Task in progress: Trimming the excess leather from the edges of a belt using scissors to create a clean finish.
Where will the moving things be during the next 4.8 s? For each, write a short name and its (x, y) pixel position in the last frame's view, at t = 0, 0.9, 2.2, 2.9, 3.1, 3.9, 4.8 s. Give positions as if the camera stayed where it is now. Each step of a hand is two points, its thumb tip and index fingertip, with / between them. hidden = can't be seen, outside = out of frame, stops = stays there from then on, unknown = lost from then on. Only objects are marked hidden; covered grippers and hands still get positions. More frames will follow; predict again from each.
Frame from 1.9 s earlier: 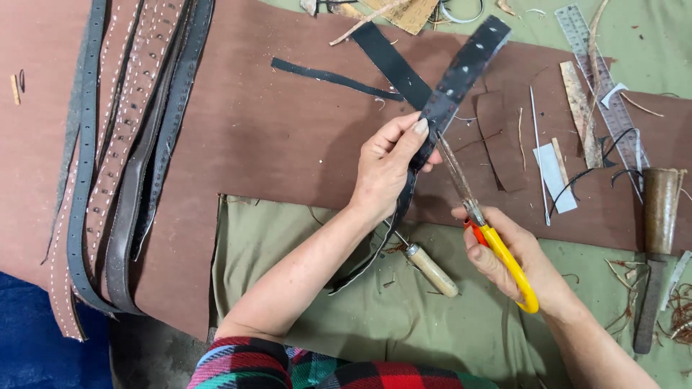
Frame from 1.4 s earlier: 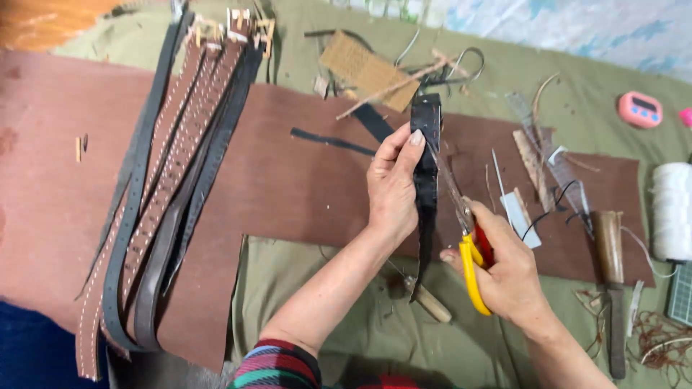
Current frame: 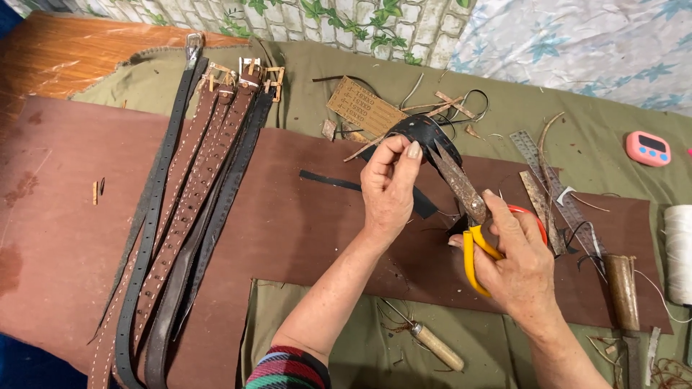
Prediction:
scissors with red and yellow handles: (477, 212) (480, 214) (479, 215) (472, 215) (469, 213) (464, 223) (482, 243)
black leather belt with red stitching: (425, 132) (428, 139) (430, 141) (427, 140) (426, 140) (423, 141) (435, 153)
right hand: (484, 241)/(489, 197) (475, 233)/(493, 199) (460, 231)/(485, 203) (455, 228)/(479, 205) (453, 225)/(475, 203) (453, 251)/(453, 222) (539, 258)/(462, 266)

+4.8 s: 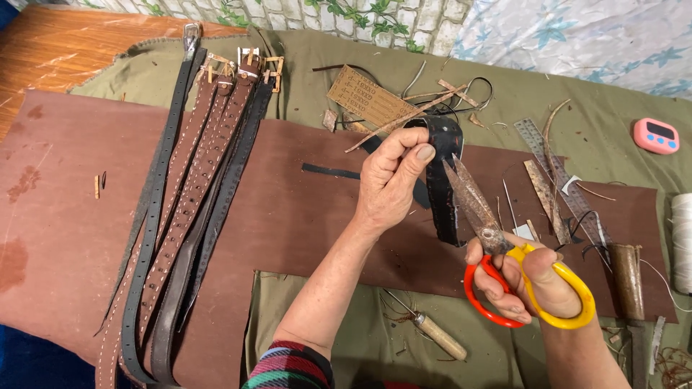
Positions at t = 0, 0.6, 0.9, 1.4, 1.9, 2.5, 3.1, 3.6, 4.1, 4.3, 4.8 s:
scissors with red and yellow handles: (492, 238) (486, 246) (475, 248) (468, 251) (469, 249) (465, 252) (461, 244) (470, 244) (466, 248) (466, 242) (479, 228)
black leather belt with red stitching: (444, 146) (437, 168) (425, 178) (419, 182) (418, 182) (416, 186) (415, 179) (422, 175) (416, 183) (418, 174) (427, 161)
left hand: (426, 149)/(431, 150) (421, 160)/(433, 153) (413, 168)/(426, 161) (410, 173)/(422, 166) (409, 172)/(422, 168) (406, 177)/(419, 176) (407, 167)/(418, 169) (411, 162)/(422, 161) (408, 171)/(418, 173) (410, 161)/(421, 165) (420, 144)/(415, 169)
right hand: (552, 254)/(471, 261) (534, 267)/(466, 269) (517, 266)/(460, 275) (505, 268)/(455, 279) (497, 263)/(459, 277) (491, 271)/(455, 279) (494, 263)/(453, 271) (514, 259)/(461, 271) (494, 263)/(459, 274) (507, 263)/(452, 265) (519, 267)/(459, 237)

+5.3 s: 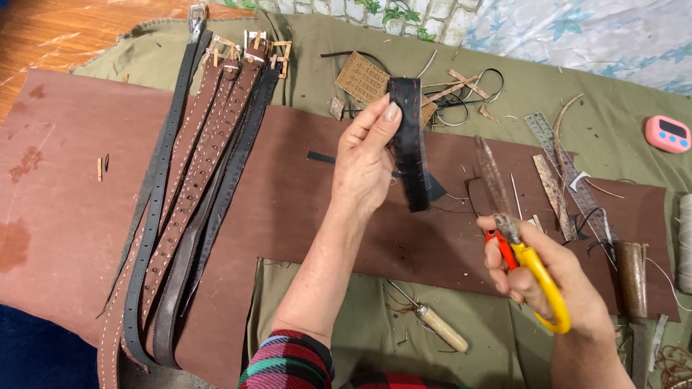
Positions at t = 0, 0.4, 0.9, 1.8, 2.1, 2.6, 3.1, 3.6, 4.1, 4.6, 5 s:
scissors with red and yellow handles: (508, 228) (507, 210) (508, 205) (502, 207) (497, 208) (486, 219) (494, 229) (499, 228) (499, 230) (503, 230) (508, 230)
black leather belt with red stitching: (407, 119) (439, 118) (457, 124) (456, 129) (452, 133) (452, 130) (449, 124) (461, 130) (458, 128) (462, 131) (467, 137)
left hand: (395, 113)/(393, 93) (426, 131)/(425, 116) (452, 152)/(448, 138) (455, 155)/(447, 149) (455, 157)/(445, 154) (454, 149)/(451, 141) (441, 144)/(442, 130) (450, 149)/(457, 138) (453, 155)/(454, 144) (453, 158)/(458, 144) (452, 159)/(451, 149)
right hand: (519, 238)/(481, 223) (479, 237)/(514, 195) (488, 231)/(519, 188) (495, 227)/(512, 190) (487, 222)/(506, 197) (465, 248)/(467, 217) (568, 257)/(464, 252) (558, 246)/(476, 253) (559, 249)/(480, 257) (548, 241)/(482, 252) (551, 254)/(484, 254)

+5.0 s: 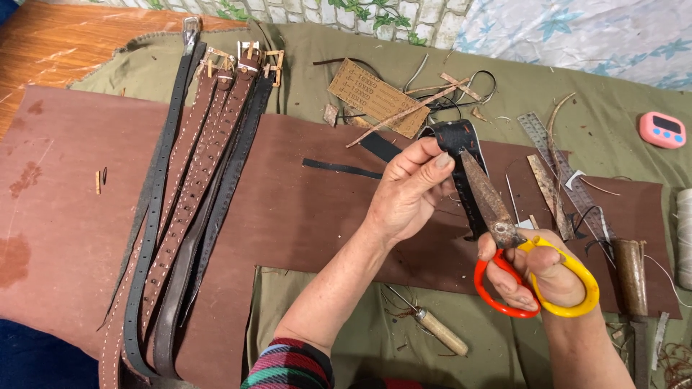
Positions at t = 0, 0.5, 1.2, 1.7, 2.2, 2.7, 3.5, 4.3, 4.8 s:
black leather belt with red stitching: (461, 140) (458, 139) (456, 137) (459, 139) (462, 140) (459, 140) (460, 141) (449, 163) (448, 165)
left hand: (446, 162)/(445, 153) (441, 153)/(449, 138) (441, 153)/(442, 138) (444, 154)/(447, 139) (446, 157)/(452, 142) (444, 154)/(447, 143) (450, 160)/(457, 138) (434, 167)/(448, 156) (436, 168)/(450, 160)
right hand: (548, 256)/(482, 256) (563, 243)/(481, 252) (575, 246)/(480, 255) (573, 248)/(480, 256) (567, 249)/(481, 258) (525, 235)/(484, 256) (575, 244)/(484, 256) (573, 251)/(485, 276) (564, 245)/(486, 269)

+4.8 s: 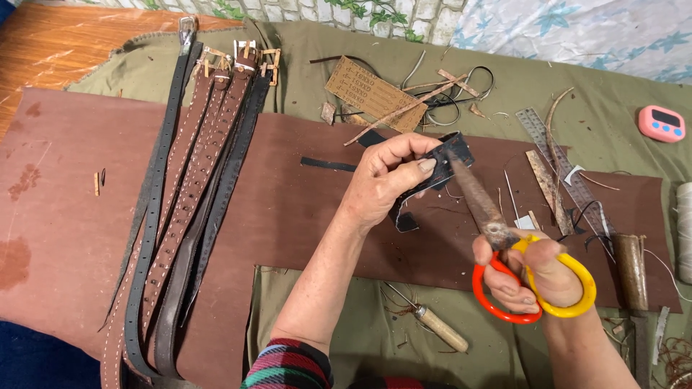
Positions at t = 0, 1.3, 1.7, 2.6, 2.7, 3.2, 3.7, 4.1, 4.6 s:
scissors with red and yellow handles: (496, 233) (445, 269) (444, 283) (436, 287) (437, 287) (437, 287) (435, 292) stops
black leather belt with red stitching: (444, 162) (396, 229) (391, 232) (387, 233) (386, 233) (387, 234) (388, 242) (387, 243) (386, 248)
left hand: (433, 164)/(447, 157) (385, 245)/(390, 237) (376, 240)/(388, 238) (375, 236)/(384, 237) (374, 236)/(384, 237) (376, 239)/(385, 240) (374, 245)/(383, 247) (374, 245)/(383, 249) (374, 249)/(383, 253)
right hand: (562, 241)/(485, 266) (470, 271)/(431, 283) (457, 290)/(435, 301) (462, 292)/(428, 303) (463, 291)/(429, 303) (460, 295)/(429, 304) (457, 299)/(431, 313) (455, 299)/(432, 316) (451, 304)/(434, 322)

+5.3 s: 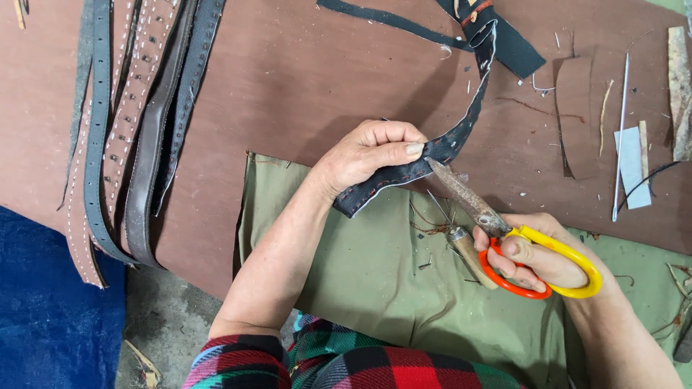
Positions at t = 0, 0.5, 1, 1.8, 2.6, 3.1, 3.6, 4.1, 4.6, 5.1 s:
scissors with red and yellow handles: (492, 223) (488, 220) (484, 207) (485, 211) (489, 198) (493, 197) (496, 196) (491, 195) (485, 197) (486, 201)
black leather belt with red stitching: (437, 150) (446, 129) (442, 131) (433, 130) (436, 122) stops
left hand: (420, 150)/(429, 161) (430, 136)/(439, 134) (431, 149)/(430, 146) (421, 135)/(425, 134) (422, 135)/(422, 129) (422, 136)/(427, 134) (423, 139)/(426, 137) (425, 138)/(425, 139) (426, 137)/(428, 135) (421, 132)/(425, 133)
right hand: (499, 246)/(482, 248) (474, 248)/(479, 218) (451, 233)/(497, 193) (463, 257)/(482, 198) (458, 236)/(503, 185) (461, 231)/(507, 181) (477, 220)/(510, 177) (472, 221)/(502, 180) (468, 218)/(492, 185) (467, 228)/(487, 192)

